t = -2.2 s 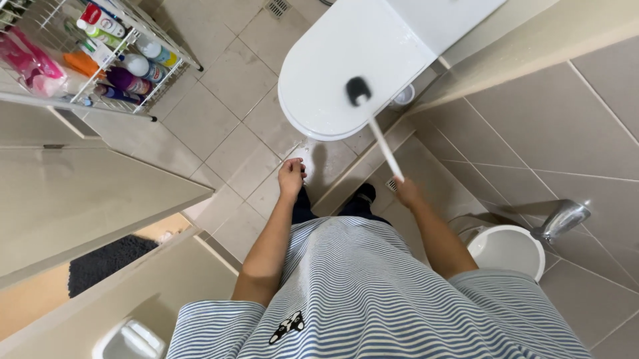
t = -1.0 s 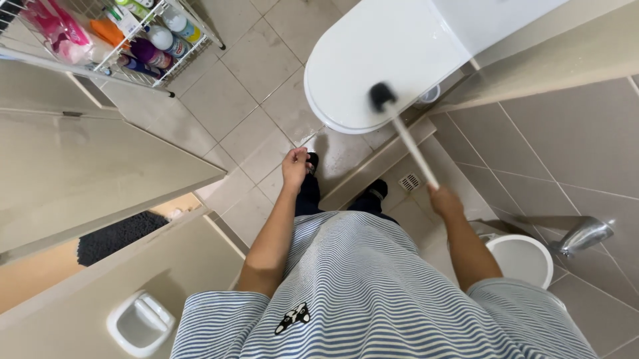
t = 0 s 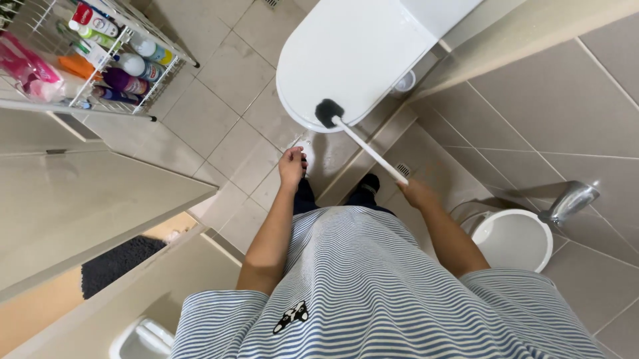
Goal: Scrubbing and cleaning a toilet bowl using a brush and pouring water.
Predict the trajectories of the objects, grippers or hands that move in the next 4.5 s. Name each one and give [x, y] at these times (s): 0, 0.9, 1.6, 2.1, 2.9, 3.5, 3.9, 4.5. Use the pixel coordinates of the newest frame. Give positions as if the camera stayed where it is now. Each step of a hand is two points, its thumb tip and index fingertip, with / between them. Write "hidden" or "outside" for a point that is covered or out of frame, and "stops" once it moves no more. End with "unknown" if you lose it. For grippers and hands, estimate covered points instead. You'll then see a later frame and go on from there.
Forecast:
white toilet brush with black bristles: [368, 150] [413, 104] [364, 118] [380, 88] [368, 137] [400, 143] [380, 151] [340, 138]
left hand: [298, 149]/[303, 149] [298, 152]/[303, 153] [296, 151]/[301, 151] [290, 154]/[296, 155] [294, 152]/[300, 153] [310, 148]/[316, 149] [310, 152]/[316, 152] [301, 154]/[307, 154]
right hand: [398, 179]/[406, 184] [412, 138]/[414, 151] [377, 154]/[384, 159] [383, 124]/[387, 137] [390, 172]/[399, 175] [418, 178]/[425, 184] [398, 186]/[403, 189] [369, 163]/[380, 167]

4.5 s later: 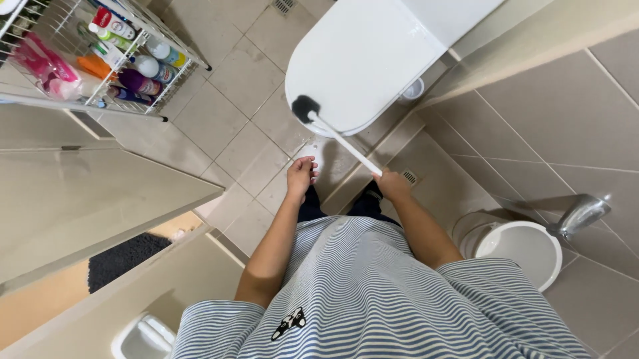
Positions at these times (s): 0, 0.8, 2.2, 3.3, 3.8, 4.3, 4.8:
white toilet brush with black bristles: [346, 145] [398, 86] [295, 111] [312, 107] [338, 98] [354, 90] [366, 94]
left hand: [308, 159]/[314, 160] [293, 157]/[299, 157] [286, 152]/[278, 159] [315, 148]/[310, 158] [328, 139]/[318, 148] [333, 124]/[320, 132] [338, 124]/[325, 130]
right hand: [375, 170]/[386, 174] [397, 125]/[406, 132] [365, 147]/[363, 147] [410, 147]/[413, 136] [411, 149]/[412, 138] [409, 138]/[414, 119] [404, 129]/[406, 111]

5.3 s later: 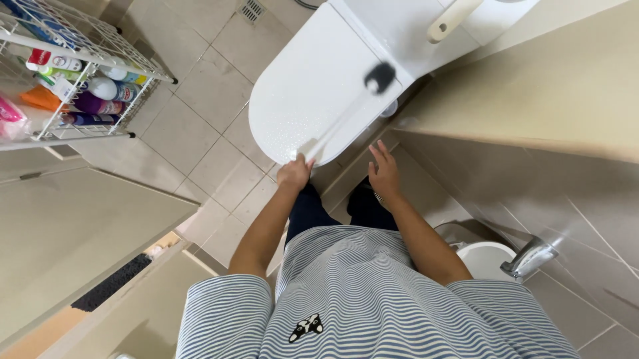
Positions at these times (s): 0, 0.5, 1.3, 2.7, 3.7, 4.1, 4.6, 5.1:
white toilet brush with black bristles: [338, 124] [315, 104] [341, 137] [294, 103] [271, 128] [312, 151] [309, 165] [348, 112]
left hand: [312, 155]/[300, 158] [300, 146]/[290, 155] [315, 166]/[301, 170] [287, 146]/[281, 160] [275, 173]/[271, 184] [294, 191]/[284, 196] [300, 204]/[293, 211] [329, 189]/[326, 185]
right hand: [370, 163]/[371, 145] [374, 164]/[375, 148] [371, 164]/[374, 150] [371, 162]/[372, 149] [363, 166]/[366, 152] [357, 169]/[356, 154] [353, 173]/[352, 162] [366, 152]/[369, 142]

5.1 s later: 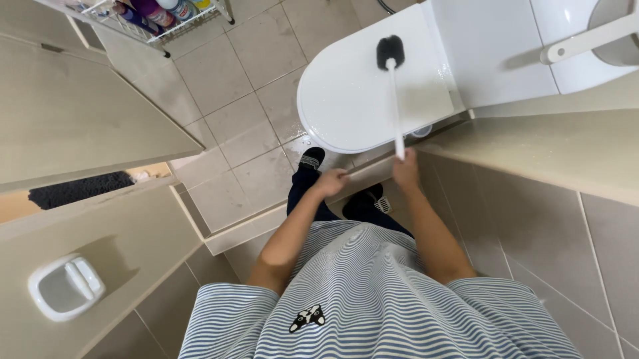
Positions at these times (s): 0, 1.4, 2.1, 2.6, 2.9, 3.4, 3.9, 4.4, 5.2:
white toilet brush with black bristles: [396, 113] [397, 107] [368, 159] [404, 163] [379, 169] [369, 186] [374, 188] [390, 174] [388, 188]
left hand: [349, 177]/[347, 172] [303, 170]/[305, 170] [324, 171]/[325, 172] [323, 172]/[325, 173] [295, 161]/[297, 162] [296, 165]/[299, 166] [318, 196]/[321, 195] [309, 198]/[312, 198] [300, 190]/[305, 189]
right hand: [397, 156]/[404, 148] [403, 145]/[411, 129] [397, 190]/[397, 173] [411, 200]/[417, 185] [394, 205]/[398, 190] [382, 224]/[387, 209] [388, 224]/[392, 209] [396, 211]/[403, 196] [401, 223]/[407, 209]

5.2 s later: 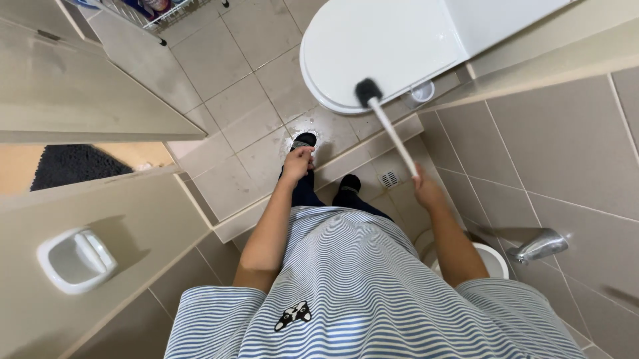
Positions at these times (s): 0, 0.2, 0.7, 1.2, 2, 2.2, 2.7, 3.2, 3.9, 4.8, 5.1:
white toilet brush with black bristles: [397, 142] [410, 121] [399, 88] [389, 67] [364, 63] [377, 52] [365, 51] [353, 74] [400, 95] [388, 136] [422, 128]
left hand: [309, 150]/[314, 150] [305, 150]/[311, 151] [296, 143]/[302, 143] [302, 143]/[306, 144] [305, 129]/[306, 129] [305, 124]/[306, 125] [308, 125]/[310, 126] [303, 129]/[306, 130] [312, 135]/[316, 136] [319, 145]/[322, 146] [321, 146]/[324, 147]
right hand: [414, 175]/[418, 161] [409, 156]/[416, 147] [395, 125]/[404, 113] [394, 103]/[402, 91] [383, 95]/[395, 92] [395, 86]/[405, 90] [384, 81]/[395, 77] [378, 100]/[388, 103] [415, 128]/[422, 133] [397, 173]/[402, 177] [420, 162]/[424, 170]

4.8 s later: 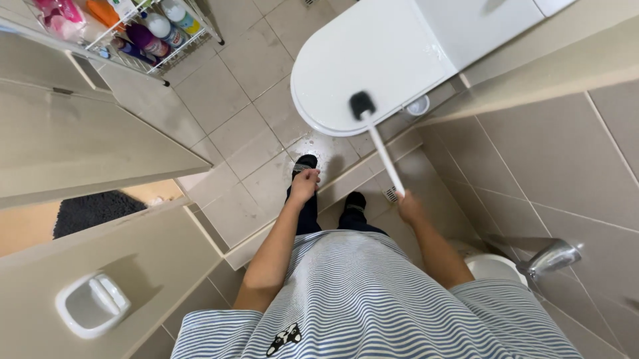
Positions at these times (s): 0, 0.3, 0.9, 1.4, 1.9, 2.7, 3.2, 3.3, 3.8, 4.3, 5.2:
white toilet brush with black bristles: [384, 156] [418, 145] [424, 139] [394, 127] [365, 118] [354, 88] [391, 84] [367, 86] [380, 65] [386, 50] [412, 108]
left hand: [316, 172]/[319, 172] [318, 173]/[321, 173] [323, 173]/[327, 173] [309, 173]/[313, 173] [294, 169]/[299, 169] [288, 167]/[293, 168] [290, 167]/[295, 168] [293, 166]/[298, 167] [293, 165]/[297, 165] [290, 162]/[294, 161] [305, 172]/[308, 173]
right hand: [397, 192]/[403, 195] [419, 179]/[424, 186] [419, 174]/[425, 182] [396, 160]/[404, 166] [382, 148]/[394, 152] [363, 120]/[371, 128] [384, 115]/[384, 129] [372, 118]/[377, 127] [383, 96]/[390, 107] [386, 81]/[395, 93] [405, 138]/[408, 150]

